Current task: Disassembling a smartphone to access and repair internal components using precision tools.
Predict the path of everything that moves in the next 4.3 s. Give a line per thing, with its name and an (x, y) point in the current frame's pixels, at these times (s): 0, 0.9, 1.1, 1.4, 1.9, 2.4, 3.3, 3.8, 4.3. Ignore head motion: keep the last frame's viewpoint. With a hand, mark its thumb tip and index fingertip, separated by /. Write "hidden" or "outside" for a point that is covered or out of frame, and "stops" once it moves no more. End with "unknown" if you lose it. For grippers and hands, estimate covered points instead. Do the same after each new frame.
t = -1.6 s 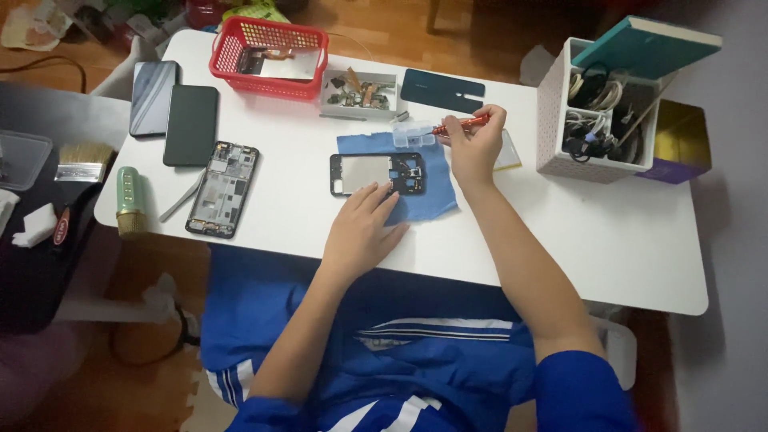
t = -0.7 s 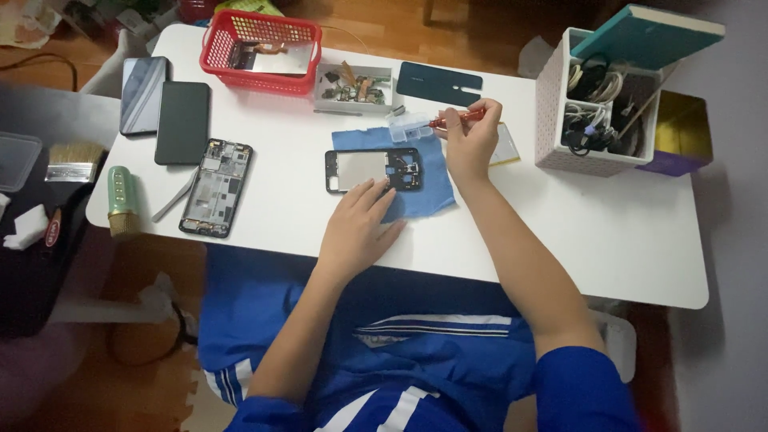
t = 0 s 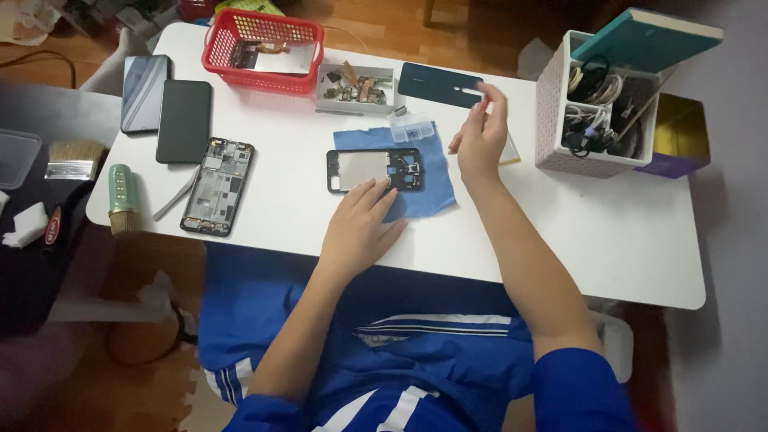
red precision screwdriver: (482, 106) (418, 154) (421, 151) (420, 151) (417, 150) (422, 154) (417, 160) (423, 159) (416, 154)
black opened phone frame: (374, 170) (374, 170) (374, 170) (374, 170) (374, 170) (374, 170) (379, 188) (379, 186) (374, 176)
left hand: (402, 223)/(394, 192) (401, 226)/(395, 193) (401, 226)/(394, 193) (399, 225)/(393, 192) (399, 226)/(399, 196) (398, 225)/(397, 200) (398, 187)/(381, 159) (375, 163)/(367, 162) (366, 154)/(357, 156)
right hand: (486, 105)/(483, 85) (417, 165)/(412, 154) (416, 163)/(416, 153) (414, 164)/(415, 152) (414, 167)/(421, 151) (418, 168)/(427, 159) (415, 178)/(414, 159) (404, 181)/(410, 177) (405, 169)/(407, 167)

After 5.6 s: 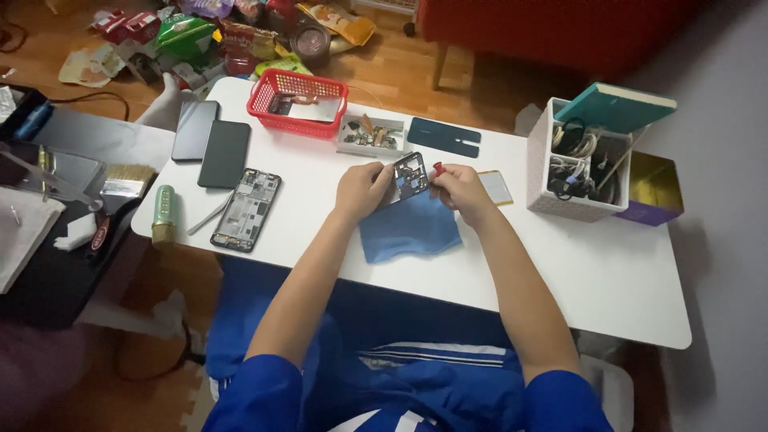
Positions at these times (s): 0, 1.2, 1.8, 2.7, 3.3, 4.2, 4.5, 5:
red precision screwdriver: (439, 170) (429, 180) (434, 177) (447, 169) (461, 172) (457, 167) stops
black opened phone frame: (394, 184) (390, 174) (392, 175) (400, 202) stops
left hand: (390, 162)/(386, 181) (380, 161)/(371, 171) (382, 162)/(373, 171) (400, 181)/(397, 183) (395, 190)/(380, 196) (380, 181)/(369, 191) (359, 194)/(362, 190) (363, 192)/(356, 192)
right hand: (433, 179)/(428, 183) (421, 176)/(417, 161) (422, 176)/(418, 166) (431, 164)/(431, 172) (453, 156)/(452, 162) (449, 157)/(446, 163) stops

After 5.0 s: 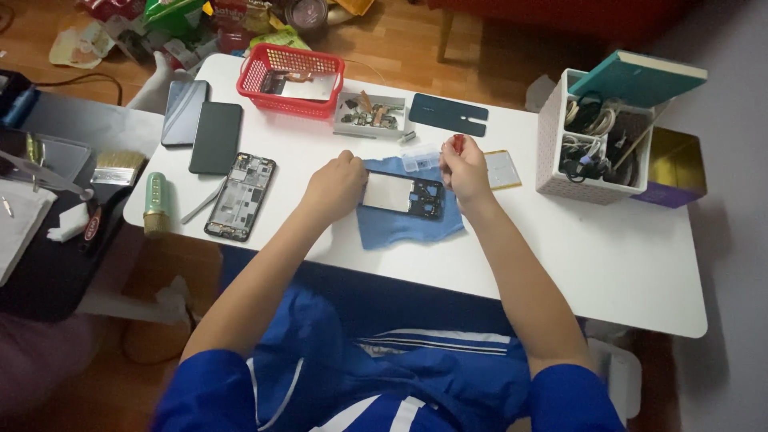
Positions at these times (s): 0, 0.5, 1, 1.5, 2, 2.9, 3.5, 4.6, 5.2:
red precision screwdriver: (457, 150) (450, 161) (445, 163) (460, 154) (463, 154) (484, 154) (479, 144) (443, 155) (451, 150)
left hand: (360, 178)/(354, 178) (359, 171)/(355, 169) (389, 169)/(397, 163) (415, 161)/(422, 160) (408, 192)/(413, 184) (446, 185)/(449, 182) (443, 154)/(446, 140) (432, 153)/(442, 153) (395, 131)/(406, 134)
right hand: (447, 140)/(446, 146) (440, 152)/(442, 158) (431, 158)/(434, 163) (446, 147)/(448, 152) (449, 147)/(450, 152) (475, 134)/(476, 140) (459, 133)/(458, 140) (435, 151)/(435, 149) (444, 149)/(442, 148)

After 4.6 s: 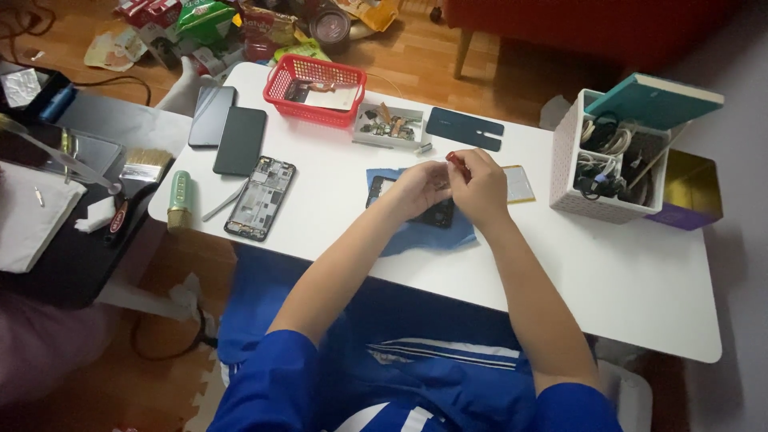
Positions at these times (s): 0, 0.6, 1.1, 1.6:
small black phone component: hidden hidden (376, 152) (366, 132)
left hand: (447, 164)/(457, 165) (411, 142)/(422, 144) (363, 136)/(375, 126) (312, 119)/(357, 106)

